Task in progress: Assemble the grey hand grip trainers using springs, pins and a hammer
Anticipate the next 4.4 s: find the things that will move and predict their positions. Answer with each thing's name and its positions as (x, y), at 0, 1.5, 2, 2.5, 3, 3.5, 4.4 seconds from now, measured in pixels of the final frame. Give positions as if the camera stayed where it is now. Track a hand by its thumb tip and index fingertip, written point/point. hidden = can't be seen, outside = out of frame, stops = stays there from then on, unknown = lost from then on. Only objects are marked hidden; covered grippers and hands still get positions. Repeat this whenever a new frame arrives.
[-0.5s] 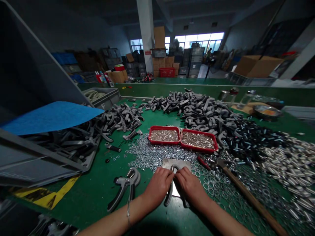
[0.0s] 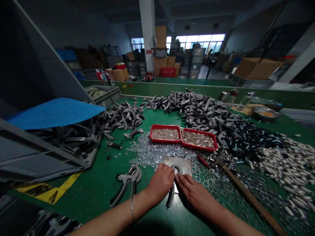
wooden-handled hammer: (241, 187) hidden (196, 183) (202, 186) (208, 188) stops
left hand: (174, 177)/(173, 178) (165, 134)/(164, 130) (166, 150)/(167, 148) (175, 161)/(176, 164) (177, 162)/(177, 166) (178, 163)/(178, 167) (179, 166)/(179, 169)

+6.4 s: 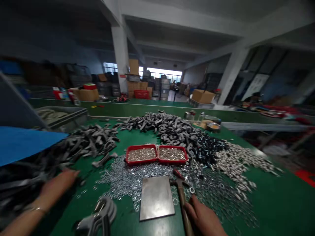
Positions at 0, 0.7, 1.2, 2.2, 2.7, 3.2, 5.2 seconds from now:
short grey grip handle: hidden hidden (120, 171) (147, 223) (153, 230) (151, 234) (116, 214)
silver coil spring: hidden hidden hidden (157, 221) (163, 229) (161, 223) (106, 205)
right hand: (190, 205)/(190, 209) (230, 189)/(227, 187) unknown

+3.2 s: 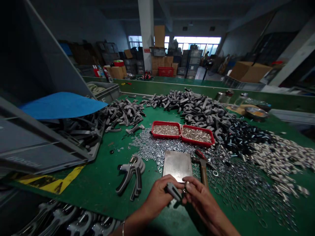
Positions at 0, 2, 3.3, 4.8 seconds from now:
short grey grip handle: (174, 192) (148, 168) (180, 182) (190, 172)
silver coil spring: (185, 188) (140, 161) (175, 171) (182, 161)
left hand: (182, 193)/(185, 189) (150, 161)/(153, 165) (184, 173)/(182, 181) (189, 162)/(190, 167)
right hand: (189, 186)/(185, 182) (165, 182)/(162, 175) (231, 160)/(234, 162) (199, 178)/(194, 174)

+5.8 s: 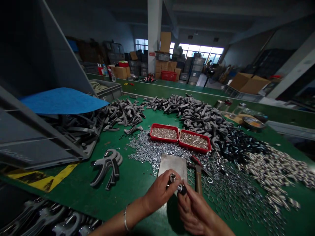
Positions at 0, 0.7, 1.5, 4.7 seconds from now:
wooden-handled hammer: (199, 185) (199, 185) (199, 185) (209, 189)
short grey grip handle: (176, 186) (171, 181) (175, 185) (174, 169)
silver coil spring: (172, 178) (166, 172) (172, 177) (182, 167)
black adjustment screw: (182, 189) (176, 184) (180, 188) (176, 176)
left hand: (177, 180)/(179, 182) (173, 174)/(173, 180) (176, 179)/(177, 181) (175, 162)/(175, 164)
right hand: (183, 182)/(179, 207) (177, 186)/(175, 194) (181, 182)/(176, 204) (207, 194)/(201, 191)

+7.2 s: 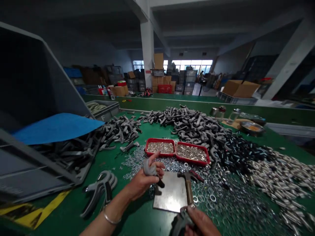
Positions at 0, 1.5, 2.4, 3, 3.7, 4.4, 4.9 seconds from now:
wooden-handled hammer: (190, 193) (190, 193) (190, 193) (190, 193) (190, 193) (190, 193) (191, 216)
short grey grip handle: (152, 172) hidden (162, 189) (163, 189) (168, 193) (174, 195) (175, 197)
hooked grey grip handle: (181, 220) outside (169, 196) (169, 196) (165, 201) (173, 185) (173, 185)
black adjustment screw: (161, 184) hidden (179, 204) stops
left hand: (160, 179)/(160, 157) outside (185, 151)/(185, 152) (170, 169)/(172, 169) (171, 186)/(171, 187) (172, 199)/(172, 191) (172, 199)/(172, 191)
right hand: (186, 206)/(181, 214) outside/(169, 230) (188, 151)/(186, 152) (187, 164)/(187, 166) (182, 182)/(179, 184) (181, 181)/(182, 185) (185, 186)/(189, 183)

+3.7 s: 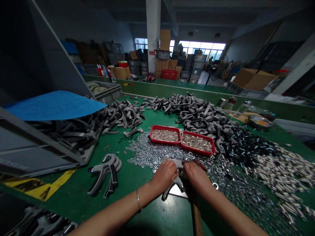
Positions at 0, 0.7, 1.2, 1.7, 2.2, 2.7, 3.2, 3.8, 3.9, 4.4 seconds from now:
wooden-handled hammer: (196, 210) (196, 210) (195, 201) (203, 184) (205, 191) (209, 189) (209, 189) (209, 189) (209, 189) hidden
red-handled tool: (201, 165) (201, 165) (201, 165) (201, 165) (201, 165) (199, 163) (194, 162) (188, 165) (184, 160) (195, 156)
short grey grip handle: (171, 178) (178, 181) (178, 182) (178, 181) (177, 181) (171, 184) (173, 179) stops
hooked grey grip handle: (170, 186) (178, 172) (178, 172) (179, 172) (178, 172) (184, 183) (184, 184) (182, 186) (183, 185) (183, 182)
silver coil spring: (181, 174) (181, 175) (182, 176) (180, 173) (178, 171) (177, 169) stops
left hand: (177, 173)/(176, 174) (178, 185)/(178, 177) (178, 184)/(178, 178) (178, 184)/(179, 177) (175, 184)/(175, 163) (173, 180)/(171, 169) (175, 184)/(174, 171) (177, 185)/(174, 171) (176, 184)/(174, 171) (177, 182)/(174, 167)
right hand: (188, 170)/(185, 172) (187, 169)/(188, 173) (191, 174)/(194, 171) (202, 185)/(202, 187) (202, 187)/(203, 197) (201, 165)/(203, 167) (191, 161)/(191, 164) (182, 166)/(185, 168) (180, 162)/(183, 164) (190, 159)/(192, 161)

